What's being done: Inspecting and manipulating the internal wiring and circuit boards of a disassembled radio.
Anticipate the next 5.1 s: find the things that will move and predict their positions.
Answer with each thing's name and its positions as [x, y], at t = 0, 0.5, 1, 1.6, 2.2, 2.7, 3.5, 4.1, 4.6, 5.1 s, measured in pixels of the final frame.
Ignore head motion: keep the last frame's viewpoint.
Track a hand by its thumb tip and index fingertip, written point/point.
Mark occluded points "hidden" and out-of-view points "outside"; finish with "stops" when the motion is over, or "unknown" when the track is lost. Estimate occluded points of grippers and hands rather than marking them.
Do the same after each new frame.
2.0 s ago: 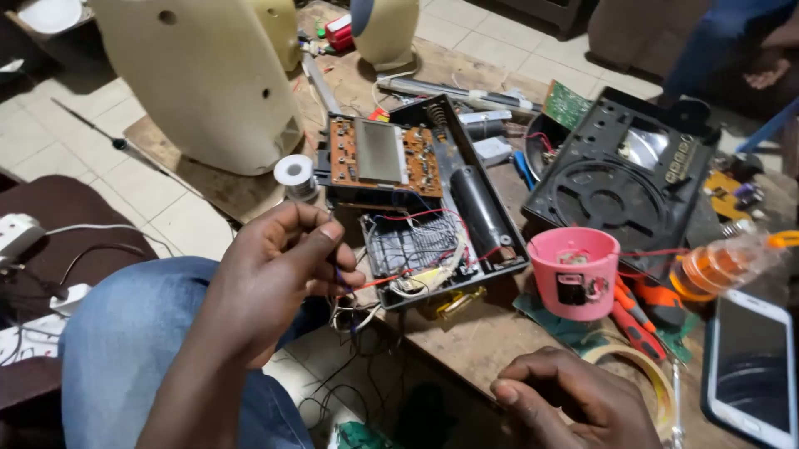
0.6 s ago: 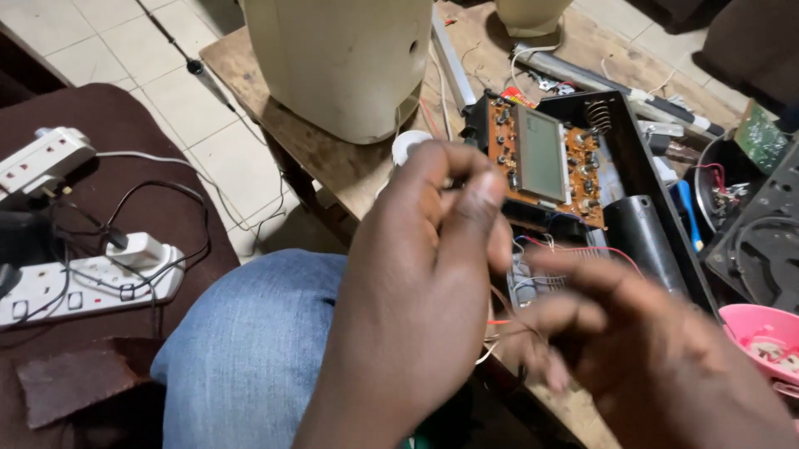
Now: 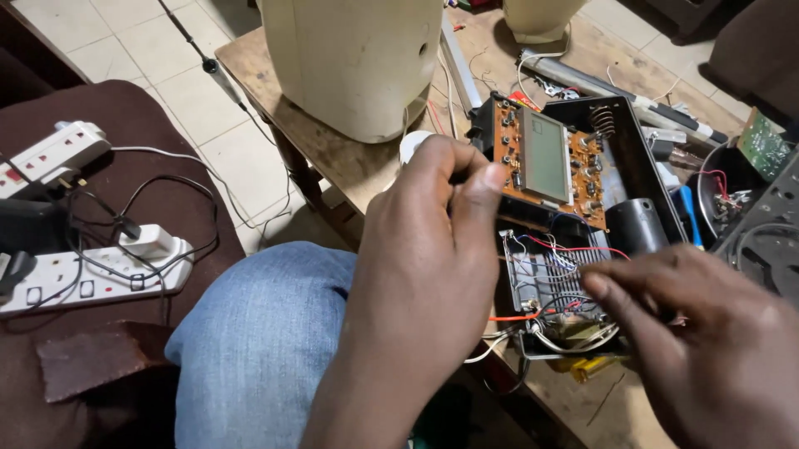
thin brown and purple wire: [511, 267] [505, 210] [507, 205] [516, 198] [506, 210] [511, 213] stops
left hand: [492, 167]/[492, 199] [549, 227]/[513, 249] [562, 223]/[521, 228] [522, 218]/[513, 239] [507, 227]/[486, 236] [500, 231]/[486, 246] [507, 231]/[488, 244] [510, 234]/[493, 242] stops
right hand: [587, 286]/[587, 264] [548, 229]/[542, 210] [553, 228]/[529, 213] [568, 233]/[562, 212] [542, 259]/[532, 239] [540, 263]/[531, 237] [546, 266]/[527, 240] [531, 259]/[522, 238] [525, 246]/[519, 234] [526, 242]/[519, 237]

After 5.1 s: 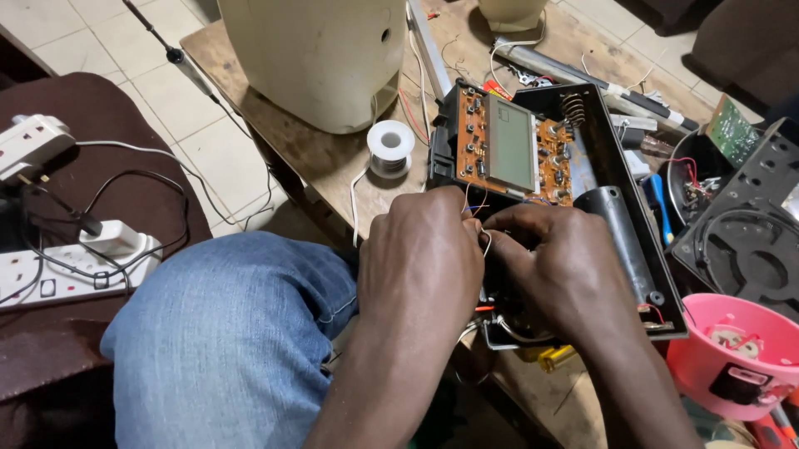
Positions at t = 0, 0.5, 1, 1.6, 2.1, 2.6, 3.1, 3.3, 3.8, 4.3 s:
thin brown and purple wire: [476, 206] [479, 205] [480, 201] [486, 200] [486, 207] [578, 254] [739, 446] [742, 434] [719, 435] [694, 419]
left hand: [468, 224]/[458, 231] [473, 220]/[464, 229] [475, 223]/[463, 230] [485, 217]/[472, 229] [485, 215]/[474, 222] [636, 300]/[618, 330] outside outside outside [743, 440]/outside
right hand: [489, 233]/[485, 229] [490, 233]/[484, 228] [492, 233]/[486, 224] [498, 234]/[491, 220] [494, 228]/[489, 217] [624, 334]/[626, 334] outside outside outside outside

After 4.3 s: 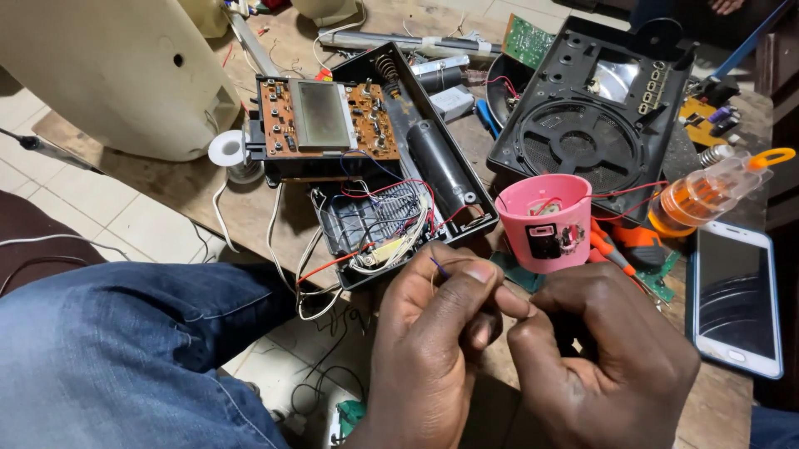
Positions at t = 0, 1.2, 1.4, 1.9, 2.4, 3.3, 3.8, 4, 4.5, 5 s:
thin brown and purple wire: [447, 264] [409, 225] [427, 230] [489, 273] [480, 273] [408, 245] [490, 314] [495, 315] [494, 301] [459, 261]
left hand: [484, 266]/[484, 281] [439, 229]/[438, 244] [460, 241]/[462, 256] [508, 289]/[506, 322] [500, 282]/[503, 312] [417, 256]/[418, 293] [485, 286]/[466, 321] [488, 290]/[478, 324] [512, 316]/[510, 337] [380, 244]/[381, 280]
right hand: [539, 300]/[533, 307] [547, 314]/[560, 278] [523, 301]/[523, 288] [532, 297]/[536, 303] [548, 298]/[544, 297] [577, 279]/[585, 253] [518, 316]/[527, 310] [527, 316]/[533, 322] [532, 313]/[527, 318] [727, 256]/[694, 276]

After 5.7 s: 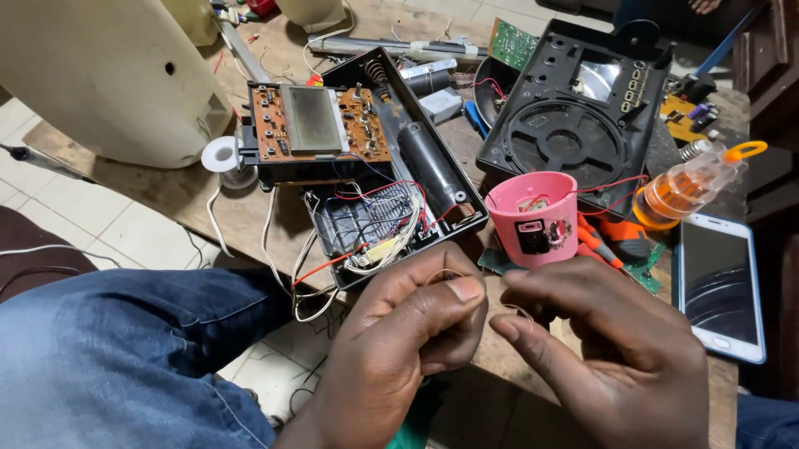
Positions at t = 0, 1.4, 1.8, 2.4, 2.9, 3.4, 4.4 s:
thin brown and purple wire: [499, 304] [482, 281] [501, 298] [521, 286] [503, 274] [500, 279] [517, 286]
left hand: [472, 285]/[462, 324] [498, 292]/[509, 279] [528, 320]/[542, 283] [498, 280]/[506, 265] [477, 265]/[488, 251] [479, 268]/[491, 257] [492, 281]/[510, 270]
right hand: [498, 322]/[508, 283] [534, 310]/[528, 311] [551, 299]/[543, 304] [545, 288]/[540, 300] [561, 278]/[514, 319] [512, 282]/[517, 283] [564, 293]/[536, 343]

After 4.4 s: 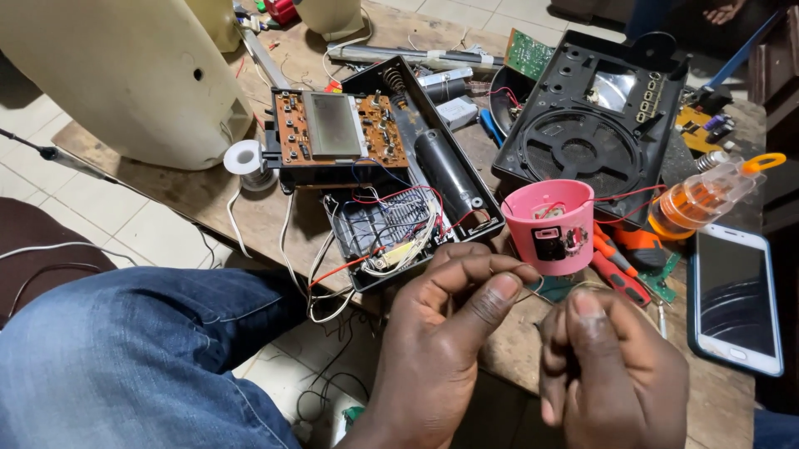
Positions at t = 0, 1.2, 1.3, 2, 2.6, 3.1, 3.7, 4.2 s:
thin brown and purple wire: [537, 289] [534, 291] [534, 289] [541, 289] [539, 351] [545, 317] [546, 303] [550, 309]
left hand: [513, 283]/[531, 273] [525, 288]/[529, 280] [521, 286]/[532, 280] [505, 259]/[520, 278] [546, 328]/[559, 356] [535, 328]/[547, 309] [540, 308]/[540, 295] [537, 309]/[546, 301]
right hand: [584, 297]/[555, 346] [540, 294]/[552, 291] [543, 292]/[549, 291] [595, 306]/[572, 312] [565, 328]/[565, 332] [572, 324]/[566, 337] [641, 294]/[600, 285] [572, 310]/[565, 301]

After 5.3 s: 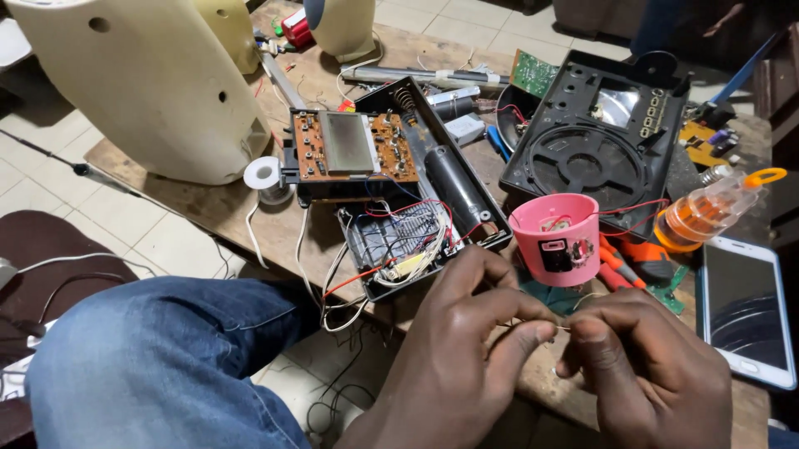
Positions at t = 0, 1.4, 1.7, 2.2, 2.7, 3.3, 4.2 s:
thin brown and purple wire: [558, 326] [556, 328] [545, 332] [539, 316] [504, 301] [338, 218] [325, 218]
left hand: [547, 327]/[546, 318] [539, 337]/[550, 320] [532, 330]/[534, 317] [512, 325]/[517, 309] [472, 323]/[470, 321] [311, 220]/[327, 225] [269, 227]/[285, 234]
right hand: [584, 319]/[568, 337] [590, 311]/[571, 348] [566, 334]/[579, 271] [583, 311]/[575, 313] [574, 311]/[569, 311] [351, 223]/[356, 218] [354, 216]/[353, 203]

